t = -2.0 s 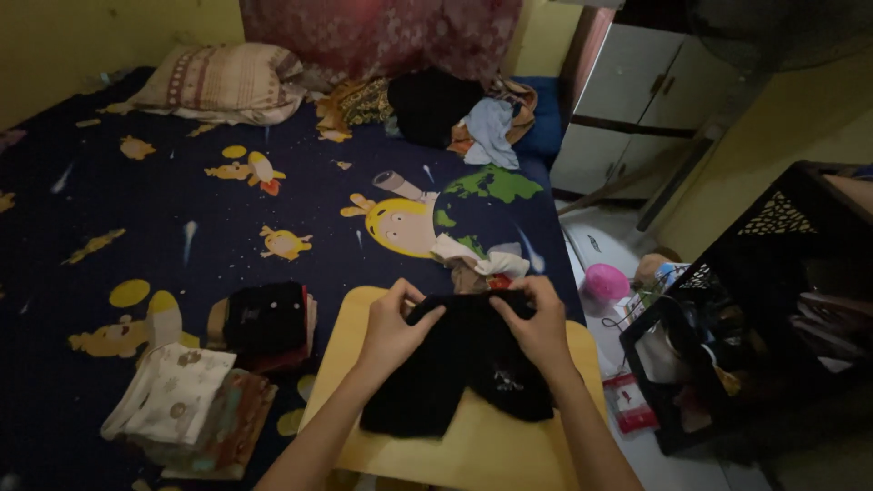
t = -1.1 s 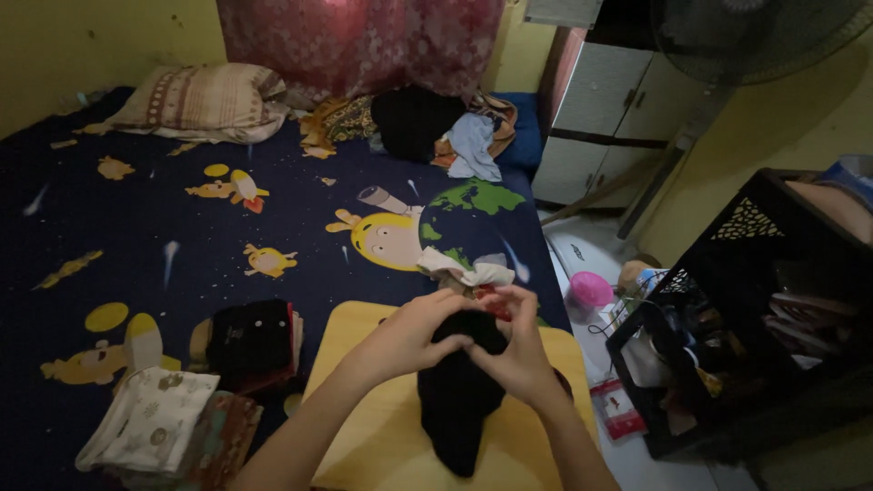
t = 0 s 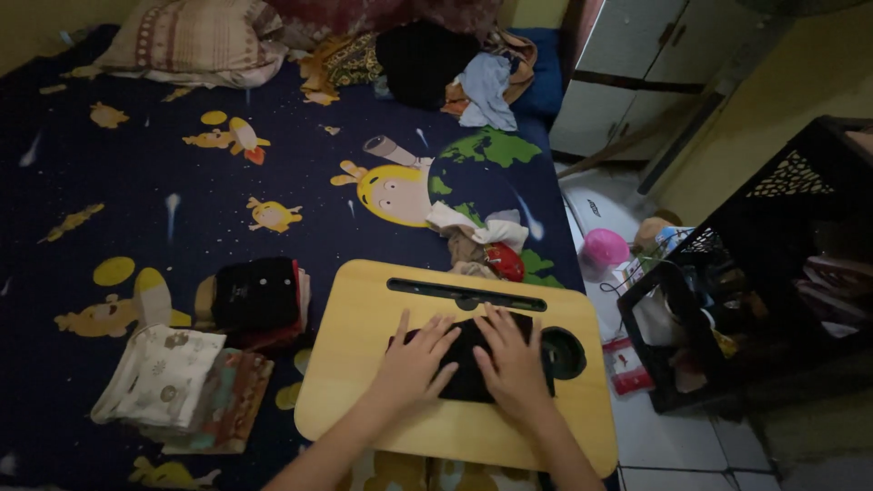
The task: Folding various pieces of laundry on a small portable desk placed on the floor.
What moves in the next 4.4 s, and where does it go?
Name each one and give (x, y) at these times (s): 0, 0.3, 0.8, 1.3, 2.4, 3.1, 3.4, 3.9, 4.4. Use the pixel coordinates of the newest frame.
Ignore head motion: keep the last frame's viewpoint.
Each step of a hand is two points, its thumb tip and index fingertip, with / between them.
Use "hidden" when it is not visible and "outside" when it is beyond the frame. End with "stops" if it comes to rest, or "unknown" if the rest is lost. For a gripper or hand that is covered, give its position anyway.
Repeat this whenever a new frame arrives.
black shorts: (467, 360) (464, 363) (465, 315) (457, 354) (407, 363) (406, 382) (401, 376) (318, 341) (259, 272)
left hand: (451, 366)/(456, 333) (414, 348)/(408, 324) (401, 331)/(397, 326) (463, 426)/(467, 401) (426, 387)/(443, 377) (403, 411)/(399, 397) (390, 392)/(362, 382) (292, 341)/(287, 328) (251, 270)/(180, 251)
right hand: (482, 349)/(480, 318) (495, 334)/(497, 315) (528, 348)/(512, 337) (513, 348)/(542, 342) (388, 357)/(374, 336) (406, 375)/(409, 353) (412, 354)/(412, 350) (347, 322)/(341, 316) (274, 261)/(273, 256)

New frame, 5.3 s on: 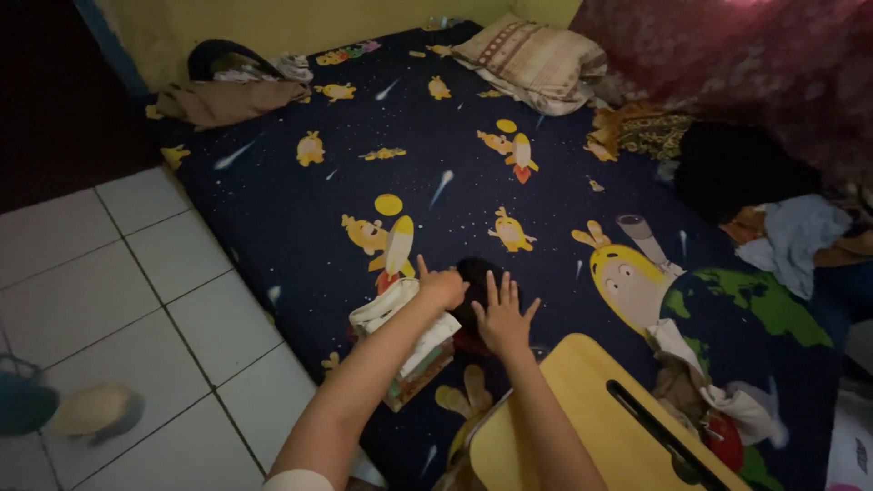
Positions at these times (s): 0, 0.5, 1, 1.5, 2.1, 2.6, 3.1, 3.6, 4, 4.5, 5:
white top: (675, 346) (675, 346) (675, 346) (675, 346) (676, 351) (626, 374) (700, 359) (756, 470) outside outside outside
beige tank top: (679, 391) (679, 391) (679, 391) (679, 391) (679, 391) (686, 444) (795, 431) outside outside outside outside
gray garment: hidden hidden hidden hidden (768, 422) (747, 427) (808, 475) outside outside outside outside
red patterned garment: (722, 439) (722, 439) (722, 439) (722, 439) (726, 465) (729, 481) (780, 483) outside outside outside outside
cream garment: (746, 411) (746, 411) (746, 411) (746, 411) (772, 453) (753, 457) outside outside outside outside outside
left hand: (467, 285)/(455, 271) (461, 281)/(445, 245) (472, 286)/(472, 248) (586, 331)/(601, 285) (682, 382)/(701, 377) (661, 398)/(664, 394) (746, 380)/(754, 374) outside outside outside/(629, 483) outside/(676, 490)
right hand: (475, 302)/(492, 272) (474, 293)/(496, 261) (494, 310)/(523, 278) (595, 349)/(623, 316) (671, 447)/(720, 396) (688, 416)/(690, 415) (771, 431)/(789, 419) outside outside outside outside

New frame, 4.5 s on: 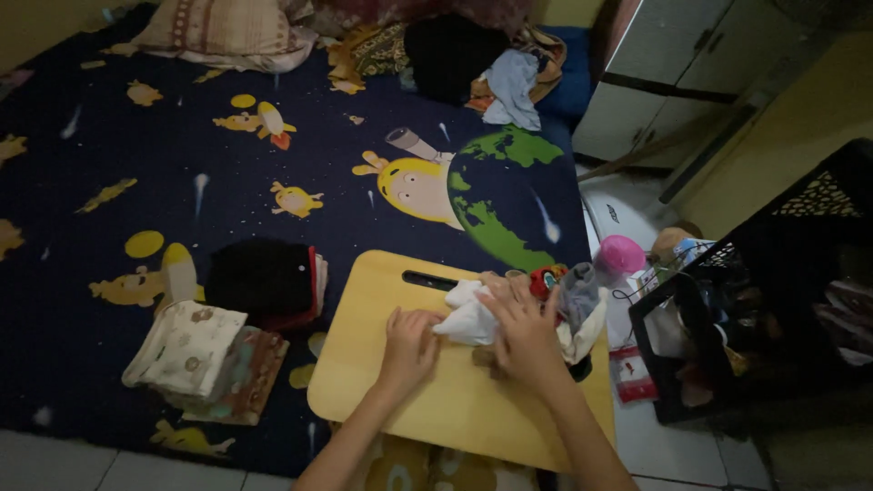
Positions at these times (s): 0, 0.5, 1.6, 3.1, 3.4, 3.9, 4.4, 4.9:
white top: (468, 314) (476, 333) (409, 344) (420, 344) (426, 342) (381, 347) (392, 342) (370, 316)
left hand: (439, 335)/(438, 322) (444, 337)/(432, 304) (345, 342)/(335, 338) (398, 352)/(389, 315) (406, 358)/(389, 316) (326, 331)/(337, 305) (392, 363)/(384, 331) (371, 319)/(375, 306)
right hand: (503, 319)/(489, 291) (467, 319)/(461, 300) (490, 335)/(491, 330) (477, 333)/(502, 342) (487, 308)/(505, 297) (374, 326)/(392, 315) (407, 327)/(413, 295) (388, 366)/(388, 349)

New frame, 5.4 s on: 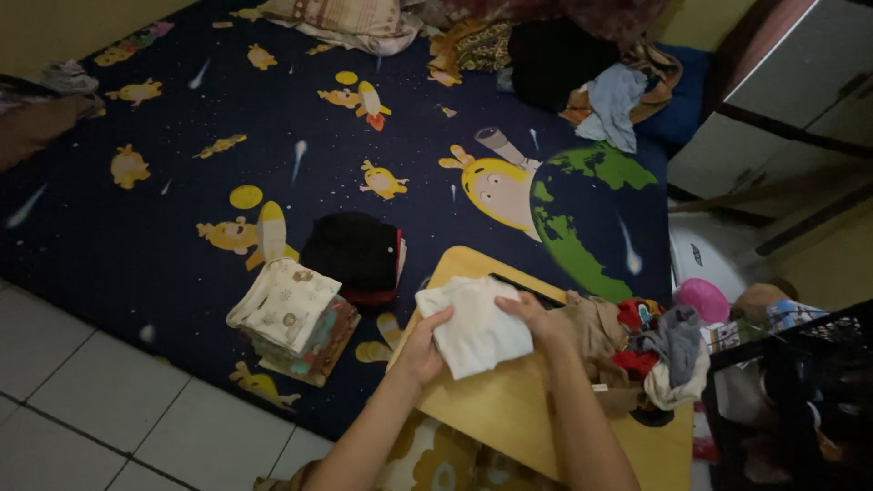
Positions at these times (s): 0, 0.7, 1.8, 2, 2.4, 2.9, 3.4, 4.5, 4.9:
white top: (476, 325) (368, 289) (285, 315) (275, 319) (301, 305) stops
brown tank top: (617, 396) (617, 396) (617, 396) (617, 396) (617, 396) (587, 393) (667, 424) (544, 346) (551, 328)
left hand: (452, 308)/(464, 296) (379, 323)/(356, 294) (303, 324)/(269, 298) (338, 318)/(312, 287) (497, 358)/(501, 318) (547, 399)/(574, 359) (595, 387)/(588, 374) (479, 324)/(478, 319) (507, 352)/(499, 339)
right hand: (499, 297)/(492, 298) (406, 264)/(392, 254) (342, 307)/(327, 273) (384, 313)/(369, 273) (538, 354)/(527, 308) (586, 417)/(587, 361) (726, 402)/(755, 404) (596, 356)/(599, 343) (578, 368)/(584, 350)

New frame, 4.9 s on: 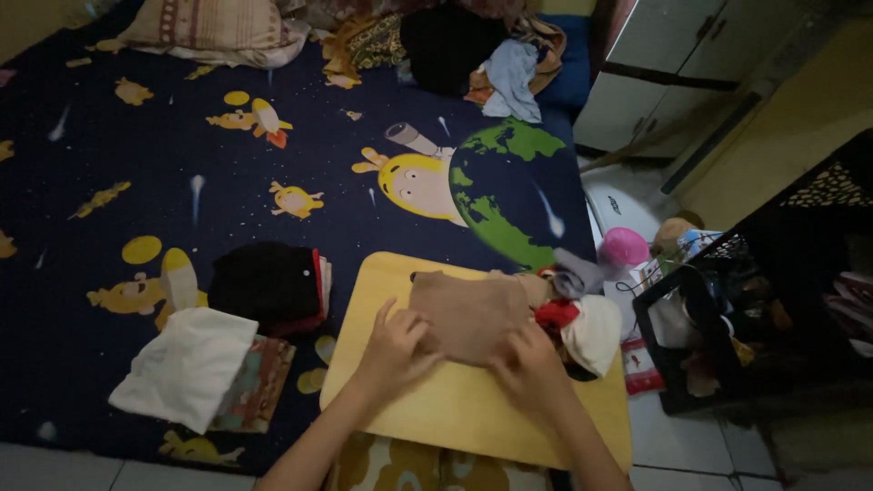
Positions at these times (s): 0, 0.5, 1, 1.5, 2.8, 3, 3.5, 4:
brown tank top: (468, 316) (468, 345) (491, 315) (486, 347) (398, 285) (388, 280) (391, 290) (391, 290)
beige tank top: (532, 288) (532, 288) (532, 288) (532, 288) (532, 288) (507, 295) (503, 304) (472, 329)
left hand: (434, 350)/(423, 338) (384, 327)/(392, 317) (465, 317)/(463, 302) (467, 339)/(467, 312) (392, 305)/(381, 268) (417, 323)/(428, 298) (476, 319)/(491, 309) (470, 239)/(472, 224)
right hand: (502, 348)/(504, 330) (545, 339)/(543, 331) (508, 304)/(514, 292) (505, 342)/(497, 307) (446, 306)/(451, 270) (496, 328)/(511, 314) (525, 331)/(525, 320) (576, 291)/(569, 275)

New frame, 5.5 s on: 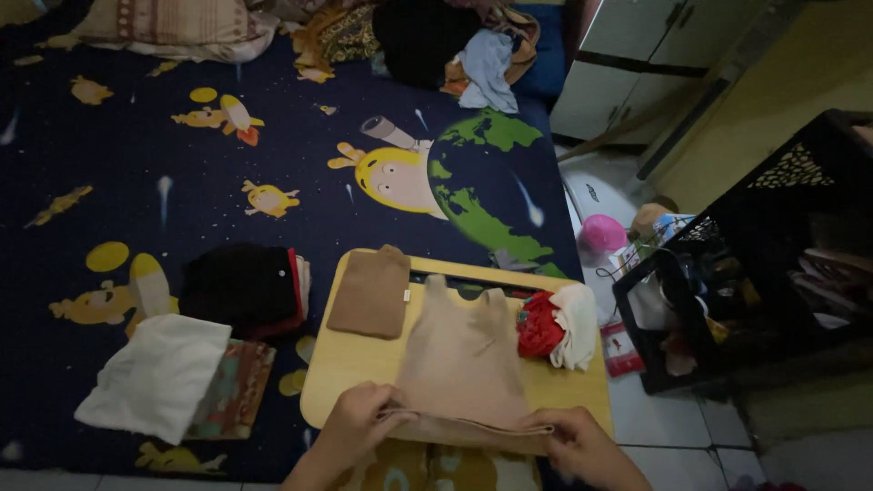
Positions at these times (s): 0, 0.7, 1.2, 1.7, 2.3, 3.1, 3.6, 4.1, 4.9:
beige tank top: (461, 366) (459, 344) (454, 340) (468, 330) (460, 378) (365, 291) (381, 279) (363, 295) (363, 295)
red patterned garment: (539, 326) (539, 326) (539, 326) (539, 326) (539, 326) (539, 326) (539, 326) (539, 326) (560, 311)
left hand: (412, 414)/(398, 405) (427, 362)/(424, 346) (404, 369)/(396, 363) (444, 310)/(443, 316) (449, 342)/(447, 306) (323, 322)/(335, 310) (375, 308)/(361, 270) (444, 304)/(441, 261) (548, 361)/(564, 333)
right hand: (552, 442)/(520, 432) (496, 365)/(502, 355) (514, 379)/(516, 375) (509, 303)/(516, 302) (478, 349)/(481, 332) (381, 341)/(372, 327) (355, 308)/(367, 267) (451, 310)/(478, 273) (585, 337)/(586, 338)

